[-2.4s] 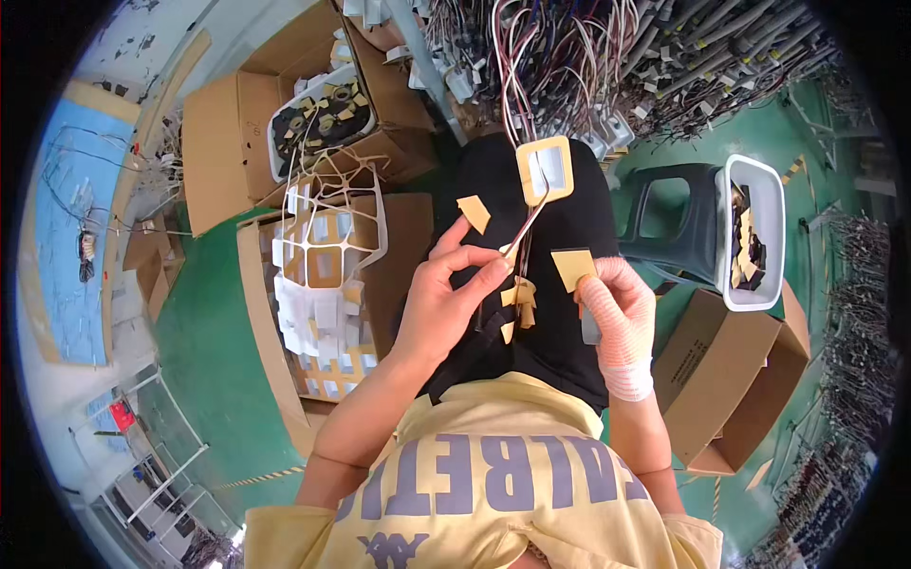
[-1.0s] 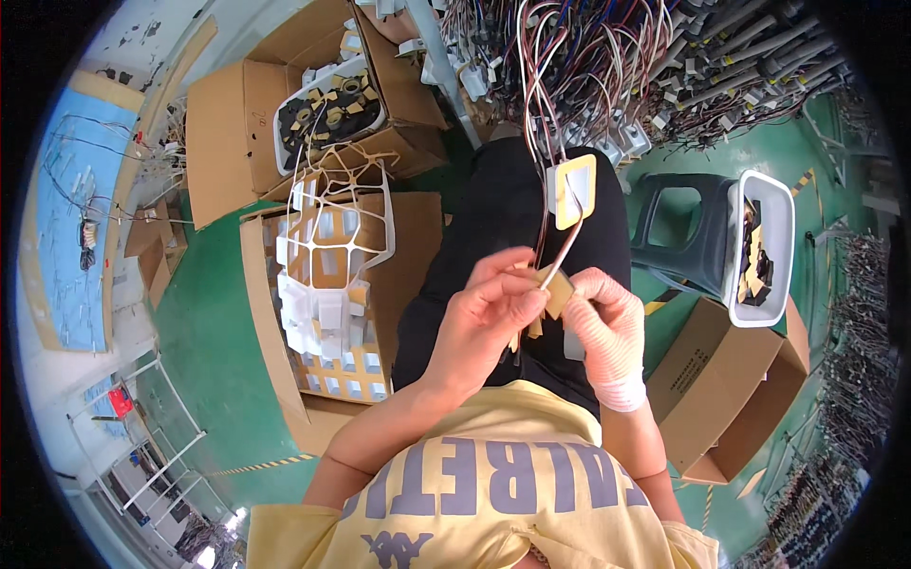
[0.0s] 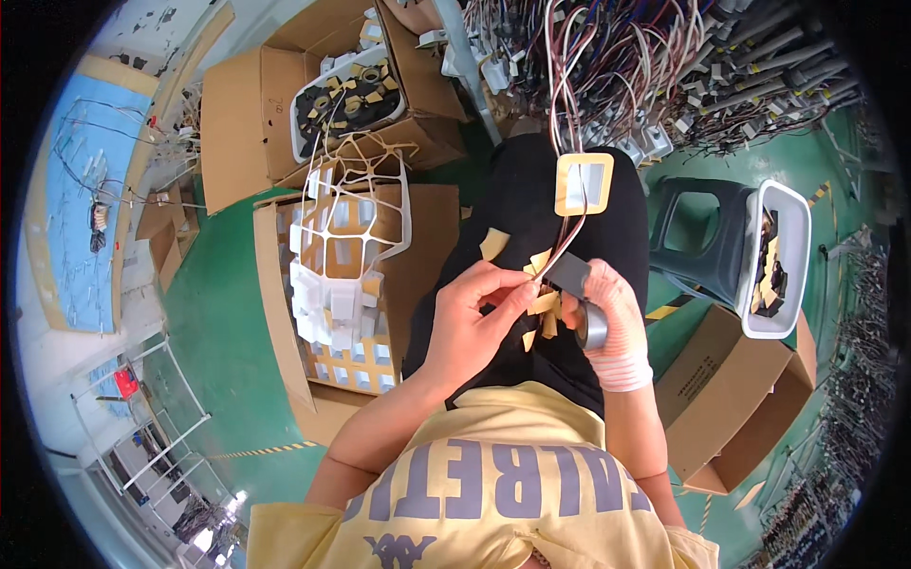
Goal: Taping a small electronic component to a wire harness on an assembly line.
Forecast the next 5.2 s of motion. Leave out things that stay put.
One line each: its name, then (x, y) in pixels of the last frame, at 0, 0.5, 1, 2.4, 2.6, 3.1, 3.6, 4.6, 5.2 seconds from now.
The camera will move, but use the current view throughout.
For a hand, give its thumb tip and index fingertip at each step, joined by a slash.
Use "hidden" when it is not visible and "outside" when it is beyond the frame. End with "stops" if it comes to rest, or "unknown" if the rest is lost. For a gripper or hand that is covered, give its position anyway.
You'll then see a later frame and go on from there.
white square plastic cover with yellow rim: (584, 184) (581, 183) (579, 189) (587, 277) (585, 348) (557, 408) (558, 409) (560, 326) (559, 318)
red and white harness wire: (562, 246) (564, 248) (573, 250) (597, 340) (600, 284) (612, 316) (648, 304) (601, 236) (620, 262)
black foam pad with yellow backing: (568, 273) (548, 272) (552, 283) (587, 378) (584, 380) (577, 384) (568, 389) (563, 275) (583, 305)
gray tape roll: (592, 326) (574, 322) (576, 337) (591, 422) (595, 418) (607, 408) (613, 391) (629, 360) (620, 374)
left hand: (530, 294)/(529, 281) (539, 295)/(517, 270) (540, 302)/(540, 288) (579, 245)/(599, 236) (553, 350)/(587, 323) (534, 390)/(574, 374) (526, 381)/(576, 390) (497, 281)/(572, 287) (586, 349)/(598, 330)
right hand: (593, 282)/(585, 293) (571, 275)/(563, 289) (571, 282)/(547, 279) (590, 381)/(589, 369) (569, 386)/(586, 371) (576, 380)/(579, 388) (604, 356)/(600, 362) (655, 304)/(613, 317) (694, 354)/(615, 317)

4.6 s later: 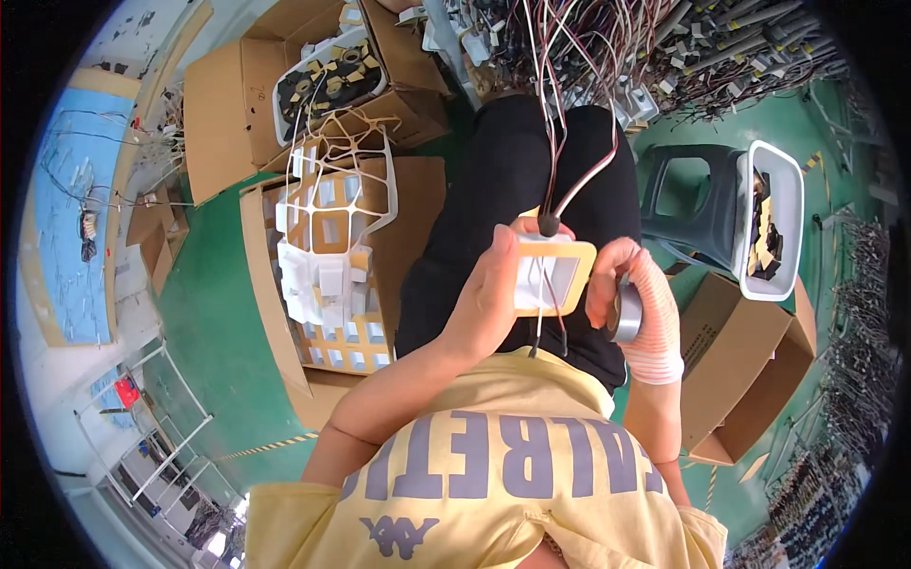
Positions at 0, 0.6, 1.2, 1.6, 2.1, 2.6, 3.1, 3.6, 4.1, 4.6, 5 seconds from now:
white square plastic cover with yellow rim: (549, 276) (547, 267) (552, 282) (557, 293) (557, 311) (557, 320) (545, 322) (555, 307) (543, 307) (542, 299) (555, 331)
red and white harness wire: (584, 181) (606, 206) (592, 199) (612, 210) (637, 232) (644, 235) (634, 232) (619, 219) (648, 232) (623, 226) (646, 231)
black foam pad with yellow backing: (548, 223) (571, 253) (561, 248) (572, 261) (583, 291) (584, 297) (570, 295) (577, 283) (574, 282) (570, 282) hidden
gray tape roll: (625, 310) (616, 321) (602, 319) (622, 313) (588, 276) (606, 297) (625, 320) (618, 313) (583, 262) (616, 314) (571, 273)
left hand: (478, 228)/(559, 239) (579, 300)/(589, 278) (580, 297)/(576, 276) (590, 355)/(564, 248) (574, 338)/(554, 278) (574, 331)/(563, 285) (558, 326)/(553, 288) (561, 322)/(539, 277) (564, 330)/(540, 289) (568, 324)/(543, 280) (574, 335)/(568, 298)
right hand: (646, 249)/(604, 266) (692, 291)/(606, 266) (598, 318)/(603, 299) (597, 306)/(598, 299) (598, 280)/(598, 281) (593, 300)/(583, 296) (606, 342)/(596, 289) (633, 331)/(591, 304) (613, 395)/(587, 304) (604, 328)/(619, 305) (580, 309)/(591, 269)

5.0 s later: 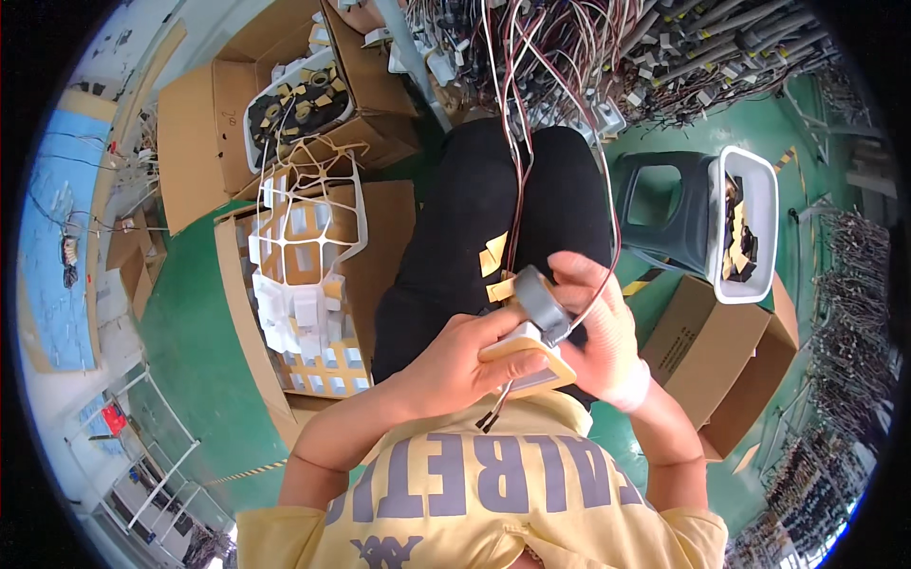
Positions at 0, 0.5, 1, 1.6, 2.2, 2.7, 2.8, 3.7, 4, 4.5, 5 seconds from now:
white square plastic cover with yellow rim: (527, 360) (516, 350) (508, 349) (519, 348) (564, 371) (610, 393) (628, 403) hidden hidden hidden hidden
red and white harness wire: (615, 259) (602, 257) (607, 262) (608, 253) (609, 242) (574, 251) (598, 243) hidden hidden hidden hidden
red and white harness wire: (518, 213) (518, 213) (518, 213) (518, 213) (518, 213) (518, 213) (518, 213) (572, 266) (551, 239) (534, 258) (519, 291)
left hand: (545, 365)/(538, 327) (534, 371)/(532, 328) (533, 343)/(531, 335) (537, 352)/(542, 332) (521, 283)/(522, 272) (573, 355)/(591, 364) (598, 362)/(614, 361) (483, 151)/(455, 121) (503, 300)/(526, 321) (500, 314)/(497, 314) (265, 201)/(262, 197)
right hand: (551, 336)/(561, 297) (571, 337)/(580, 279) (559, 327)/(568, 301) (542, 341)/(535, 247) (561, 350)/(556, 346) (574, 354)/(555, 342) (591, 335)/(564, 315) (607, 207)/(594, 227) (630, 137)/(608, 149) (512, 294)/(503, 297) (536, 383)/(538, 390)

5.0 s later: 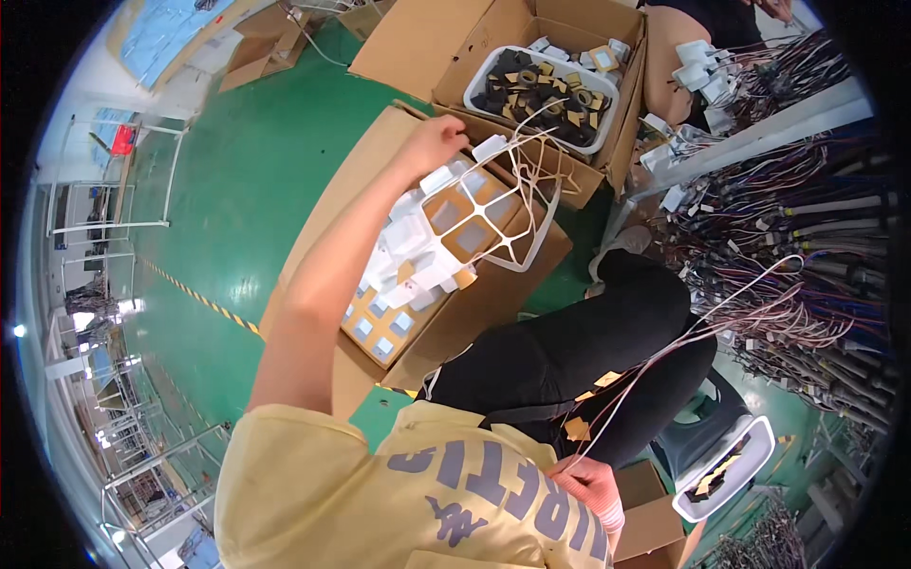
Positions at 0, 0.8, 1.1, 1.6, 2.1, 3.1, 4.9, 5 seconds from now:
red and white harness wire: (609, 415) (656, 388) (637, 387) (559, 314) (585, 202) (531, 226) (739, 469) (740, 469)
white molded sheet of plastic covers: (453, 228) (439, 206) (409, 251) (465, 206) (503, 209) (475, 196) (503, 234) (503, 234)
white square plastic cover with yellow rim: hidden (343, 126) (317, 128) (450, 93) (422, 110) (366, 148) (613, 464) (612, 464)
left hand: (469, 141)/(465, 133) (344, 137)/(323, 119) (320, 150)/(300, 127) (447, 104)/(437, 76) (471, 103)/(463, 99) (337, 129)/(358, 123) (605, 500)/(649, 448) (605, 497)/(650, 447)
right hand: (560, 479)/(556, 484) (618, 411)/(601, 419) (585, 413)/(576, 410) (467, 360)/(459, 355) (472, 183)/(475, 185) (390, 209)/(394, 204) (652, 475)/(662, 470) (652, 476)/(662, 470)

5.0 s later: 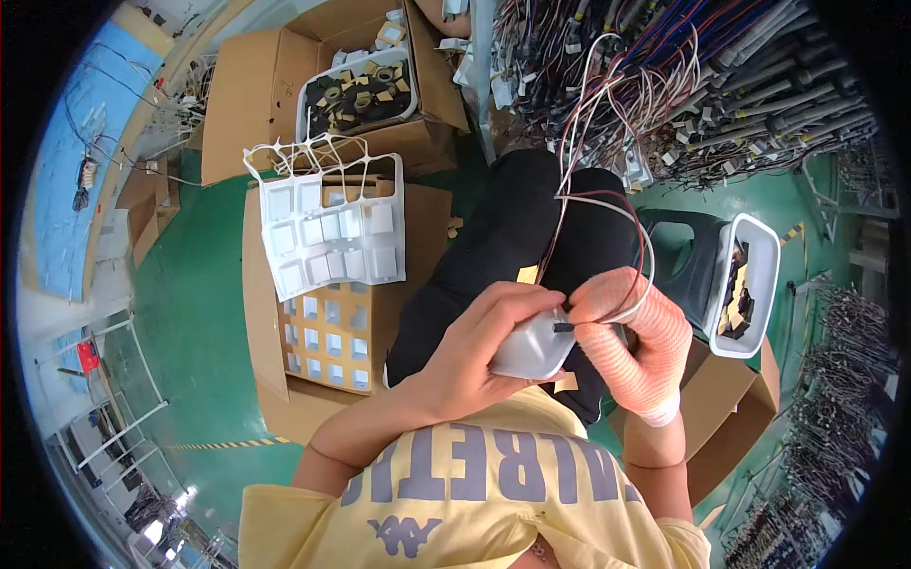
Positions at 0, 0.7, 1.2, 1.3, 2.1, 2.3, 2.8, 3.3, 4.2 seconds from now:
gray tape roll: hidden hidden hidden hidden hidden hidden hidden (574, 287) (569, 376)
red and white harness wire: (645, 249) (617, 236) (619, 244) (614, 245) (602, 253) (599, 249) (512, 254) (512, 238) (586, 285)
white square plastic cover with yellow rim: (532, 346) (528, 343) (525, 355) (523, 353) (527, 346) (533, 352) (531, 350) (525, 345) (536, 234)
left hand: (561, 384)/(557, 304) (553, 394)/(548, 302) (547, 413)/(547, 313) (546, 410)/(542, 315) (545, 378)/(536, 328) (555, 385)/(549, 314) (533, 360)/(555, 315) (516, 318)/(545, 308) (491, 219)/(529, 213)
right hand: (577, 331)/(581, 318) (559, 317)/(566, 308) (565, 329)/(570, 322) (565, 331)/(570, 325) (564, 335)/(569, 333) (573, 327)/(567, 323) (551, 314)/(529, 294) (543, 297)/(541, 300) (563, 353)/(545, 359)

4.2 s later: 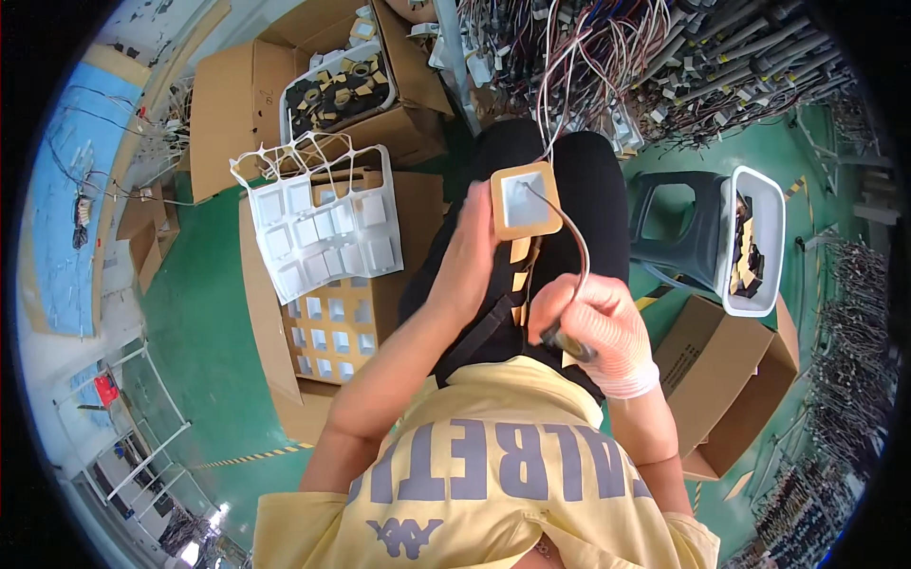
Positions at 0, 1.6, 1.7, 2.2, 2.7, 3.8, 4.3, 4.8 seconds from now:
gray tape roll: (572, 344) hidden hidden (591, 306) hidden hidden hidden (719, 318)
red and white harness wire: (579, 245) (570, 251) (569, 251) (599, 251) (600, 257) (543, 236) (540, 250) (564, 237)
white square plastic cover with yellow rim: (525, 201) (556, 204) (550, 202) (614, 199) (612, 200) (607, 194) (567, 182) (592, 179)
black foam pad with yellow backing: hidden hidden hidden hidden hidden hidden (763, 300) (736, 288)
left hand: (475, 190)/(517, 182) (484, 276)/(543, 222) (517, 306)/(548, 223) (506, 333)/(535, 243) (528, 314)/(527, 253) (518, 298)/(514, 307) (529, 311)/(524, 314) (563, 299)/(573, 268)
right hand: (562, 319)/(545, 328) (536, 282)/(533, 287) (534, 285)/(531, 290) (582, 259)/(574, 266) (576, 268)/(572, 273) (751, 298)/(754, 295) (753, 275)/(756, 279) (730, 297)/(726, 292)

